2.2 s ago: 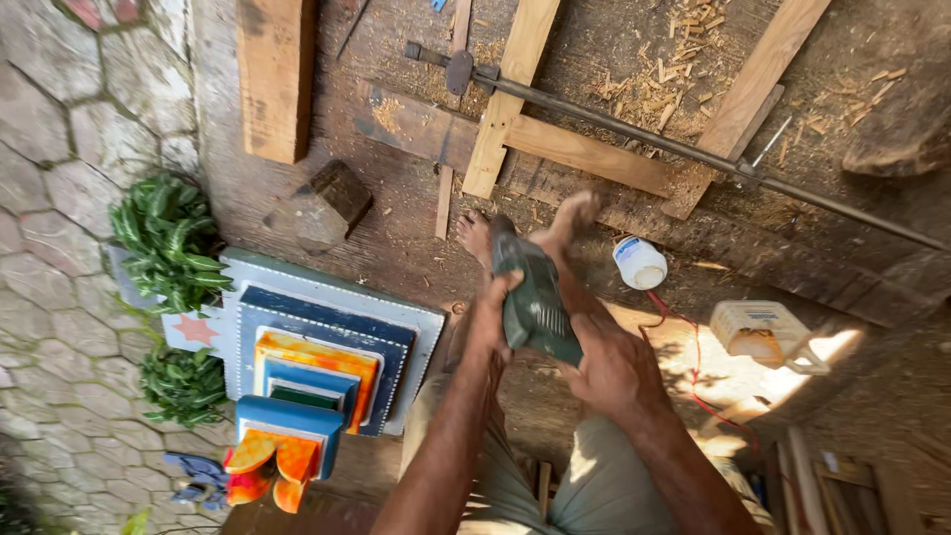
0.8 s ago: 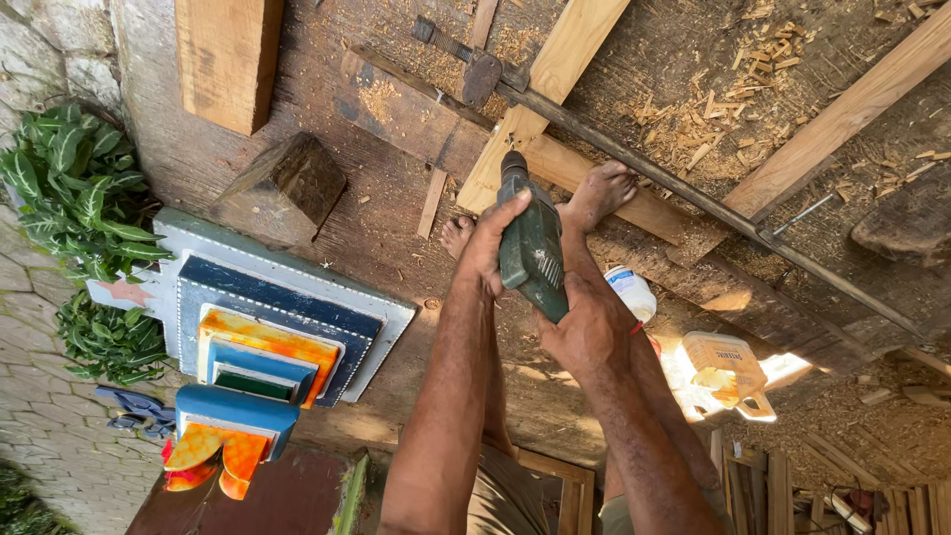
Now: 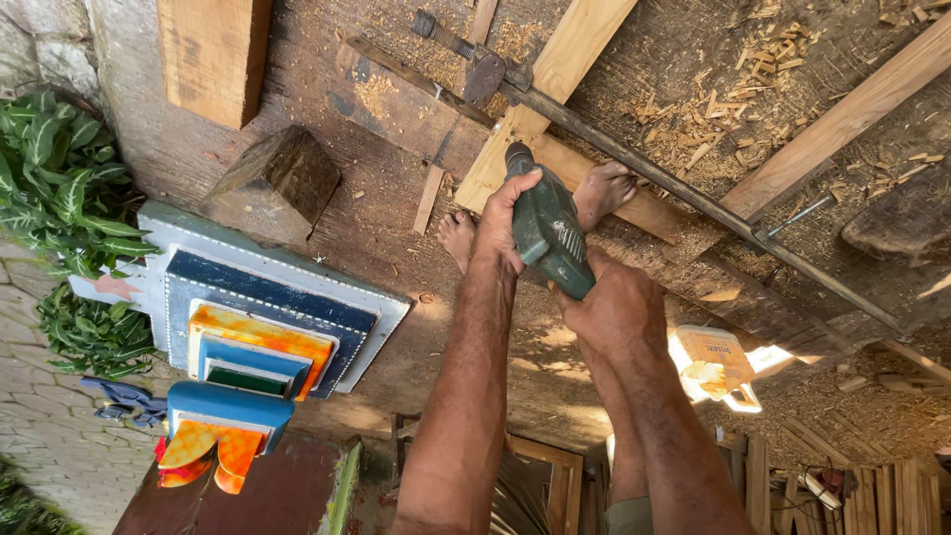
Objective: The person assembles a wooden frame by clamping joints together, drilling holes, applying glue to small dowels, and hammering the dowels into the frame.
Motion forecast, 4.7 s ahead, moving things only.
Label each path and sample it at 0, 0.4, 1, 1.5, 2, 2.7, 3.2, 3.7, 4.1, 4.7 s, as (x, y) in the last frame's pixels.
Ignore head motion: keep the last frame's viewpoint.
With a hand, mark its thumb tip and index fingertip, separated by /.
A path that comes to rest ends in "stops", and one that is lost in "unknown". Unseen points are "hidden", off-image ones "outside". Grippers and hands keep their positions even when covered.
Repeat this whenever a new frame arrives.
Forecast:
green electric drill: (547, 226) (544, 226) (544, 213) (540, 209) (569, 273) (549, 264) (551, 262) (554, 257) (556, 252) (549, 240)
left hand: (533, 174)/(547, 181) (528, 171)/(546, 177) (525, 168)/(541, 172) (520, 160)/(538, 161) (552, 225)/(549, 213) (534, 225)/(532, 215) (533, 225)/(531, 218) (534, 218)/(544, 213) (531, 210)/(544, 201) (524, 198)/(546, 199)
right hand: (557, 295)/(584, 259) (560, 288)/(580, 256) (559, 284)/(576, 246) (550, 251)/(564, 221) (574, 340)/(603, 322) (553, 330)/(581, 318) (554, 328)/(582, 319) (564, 318)/(582, 295) (573, 313)/(587, 280) (568, 302)/(591, 274)

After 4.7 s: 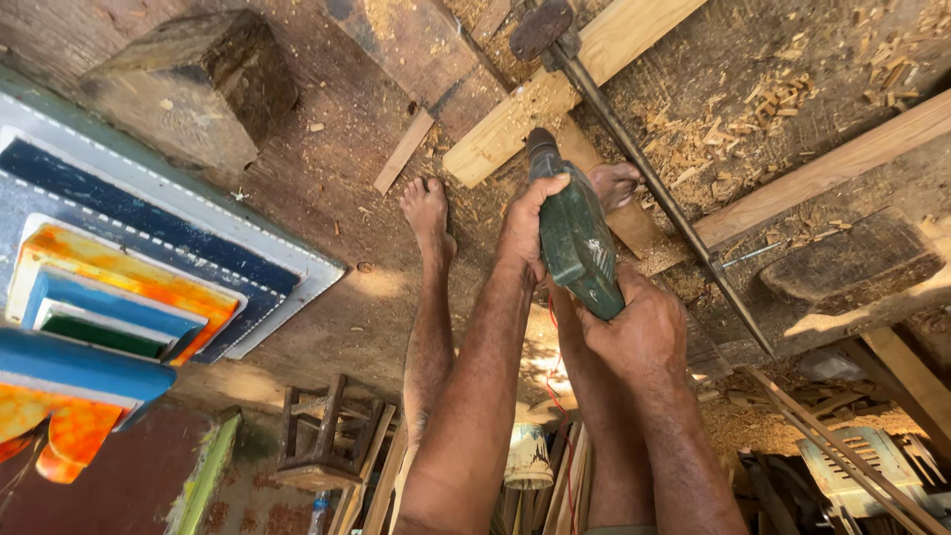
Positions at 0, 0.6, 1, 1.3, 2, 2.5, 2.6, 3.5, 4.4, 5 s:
green electric drill: (574, 233) (664, 301) (852, 412) (839, 375) outside outside outside (545, 374) (592, 435) (592, 435)
left hand: (560, 181)/(574, 187) (561, 175)/(574, 183) (556, 171)/(570, 176) (549, 162)/(556, 162) (607, 326)/(612, 296) (631, 466)/(639, 426) (598, 393)/(599, 364) (530, 244)/(521, 218) (648, 217)/(667, 186) (659, 187)/(661, 185)
right hand: (582, 306)/(611, 280) (583, 301)/(610, 278) (583, 296)/(608, 274) (581, 286)/(605, 269) (638, 434)/(648, 344) (609, 521)/(622, 499) (553, 512)/(572, 516) (510, 344)/(506, 361) (557, 339)/(560, 359) (665, 368)/(668, 381)

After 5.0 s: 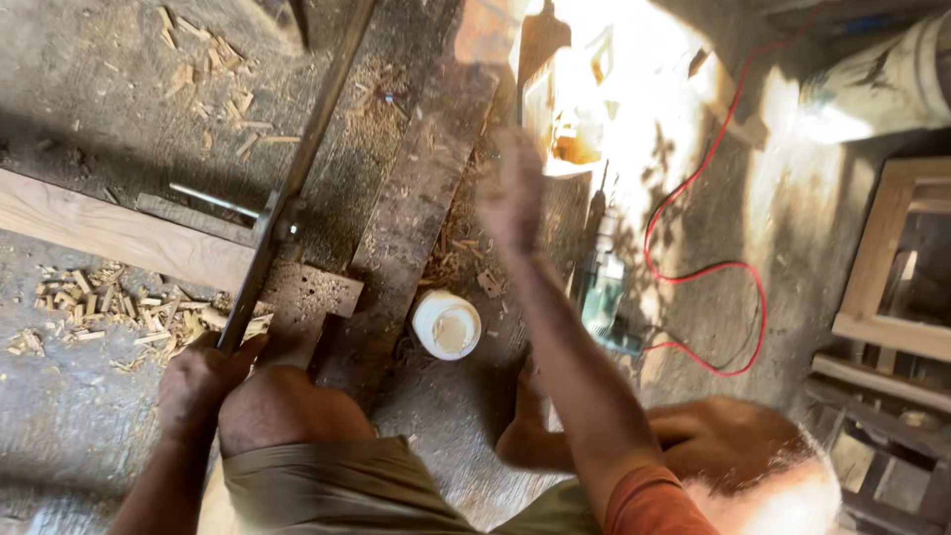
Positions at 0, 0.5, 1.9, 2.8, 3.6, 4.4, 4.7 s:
cut-open plastic jug: (566, 114) (551, 151) (533, 166) stops
wooden dowel: hidden hidden (533, 191) (542, 204) (590, 191) (642, 225) (628, 232)
left hand: (244, 345)/(249, 332) (221, 349)/(249, 332) (267, 343)/(229, 351) (264, 341)/(227, 351) (257, 333)/(227, 334) (224, 324)/(244, 298) (267, 329)/(224, 331)
right hand: (468, 146)/(482, 135) (524, 190)/(524, 180) (544, 195)/(552, 192) (563, 219)/(565, 211) (617, 221)/(612, 205) (695, 241)/(685, 219) (687, 247)/(686, 230)

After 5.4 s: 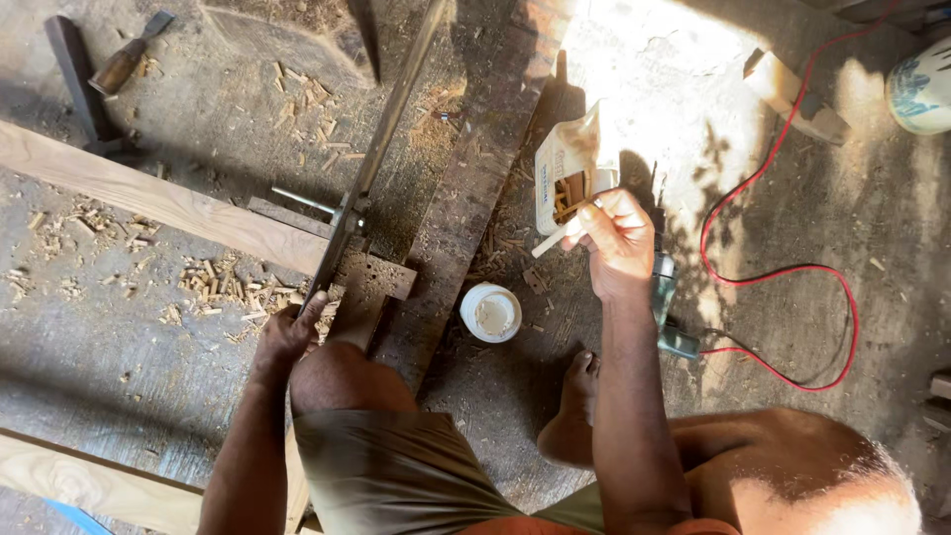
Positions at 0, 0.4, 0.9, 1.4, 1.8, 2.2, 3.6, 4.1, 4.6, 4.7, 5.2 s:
cut-open plastic jug: (569, 174) (569, 174) (569, 174) (569, 174) (569, 174) (569, 174) (569, 174) (569, 183) (561, 199) (579, 204) (613, 208)
wooden dowel: (553, 239) (550, 232) (549, 212) (551, 196) (563, 172) (524, 187) hidden hidden hidden hidden hidden
left hand: (321, 301)/(311, 320) (287, 292)/(300, 318) (290, 291)/(298, 317) (286, 294)/(298, 324) (291, 293)/(299, 321) (296, 296)/(303, 326) (280, 298)/(288, 337) (278, 304)/(289, 344) (279, 298)/(289, 334) stops
right hand: (589, 208)/(588, 218) (592, 208)/(587, 199) (599, 202)/(588, 179) (586, 197)/(581, 169) (558, 196)/(564, 174) (556, 175)/(551, 165) (620, 204)/(625, 203) (536, 234)/(567, 234) (614, 248)/(583, 238) (616, 255)/(584, 236) (642, 253)/(595, 210)

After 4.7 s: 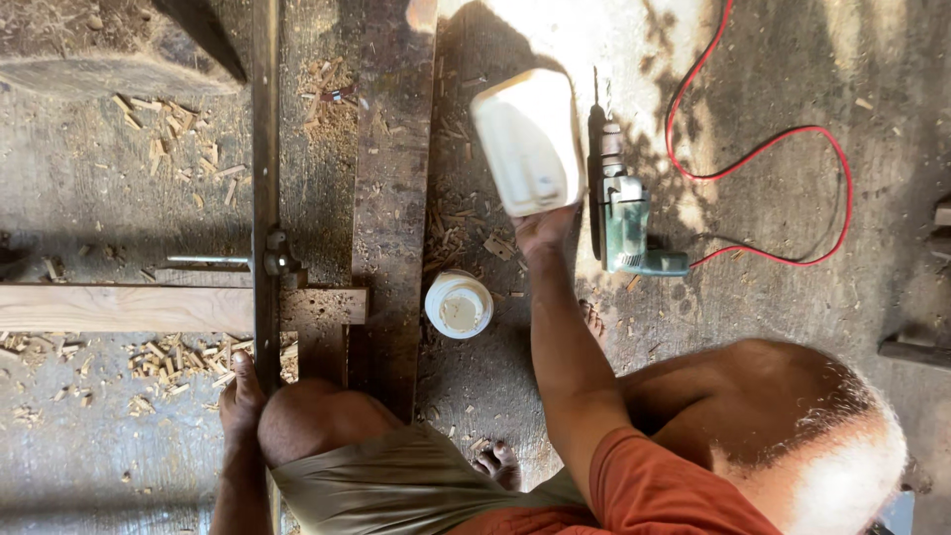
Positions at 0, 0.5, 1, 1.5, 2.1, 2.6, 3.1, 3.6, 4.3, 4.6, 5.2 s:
cut-open plastic jug: (529, 143) (563, 145) (499, 137) (510, 124) (572, 105) (518, 33) (472, 31) stops
brown sandpaper scrap: hidden hidden hidden hidden hidden (563, 130) (563, 130) (554, 95) hidden hidden hidden
right hand: (584, 192)/(545, 177) (609, 191)/(544, 156) (550, 176)/(508, 185) (543, 167)/(492, 167) (574, 187)/(509, 152) (484, 107)/(520, 107) (497, 109)/(503, 98) (549, 121)/(570, 110) (562, 141)/(549, 128) (543, 162)/(544, 154) (575, 157)/(566, 146)

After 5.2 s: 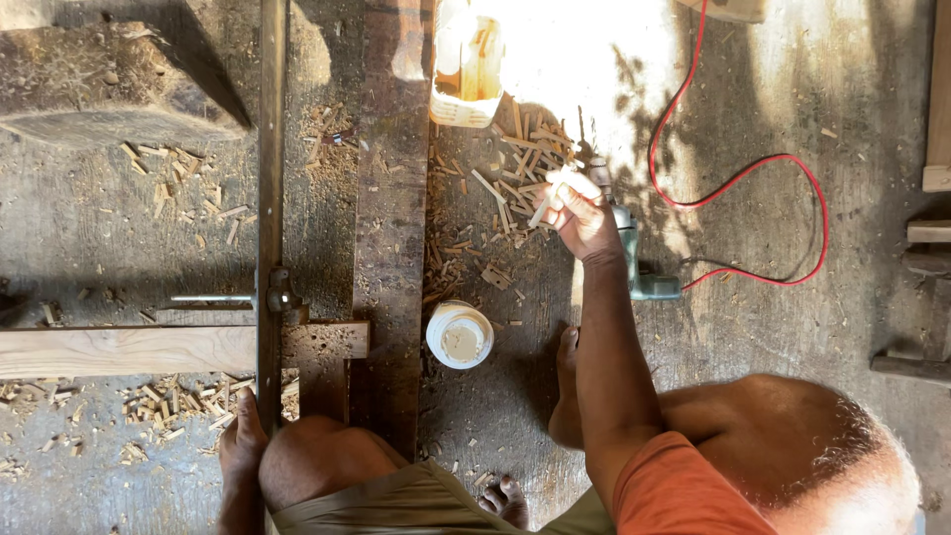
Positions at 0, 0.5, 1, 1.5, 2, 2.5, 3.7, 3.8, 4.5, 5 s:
wooden dowel: (544, 208) (579, 202) hidden hidden hidden hidden hidden hidden hidden hidden
wooden dowel: hidden hidden hidden hidden hidden hidden hidden hidden (507, 215) (438, 305)
left hand: (237, 393)/(265, 434) (239, 393)/(266, 428) (236, 392)/(265, 417) (236, 392)/(263, 420) (235, 395)/(267, 417) (238, 396)/(260, 415) (244, 393)/(267, 414) (241, 394)/(266, 419) (249, 390)/(271, 402) (246, 384)/(265, 400)
right hand: (564, 191)/(555, 180) (576, 200)/(575, 188) (605, 180)/(586, 190) (573, 192)/(569, 188) (541, 219)/(542, 220) (537, 219)/(547, 216) (550, 212)/(559, 210) (543, 207)/(551, 204) (539, 191)/(523, 175) (436, 288)/(440, 283)

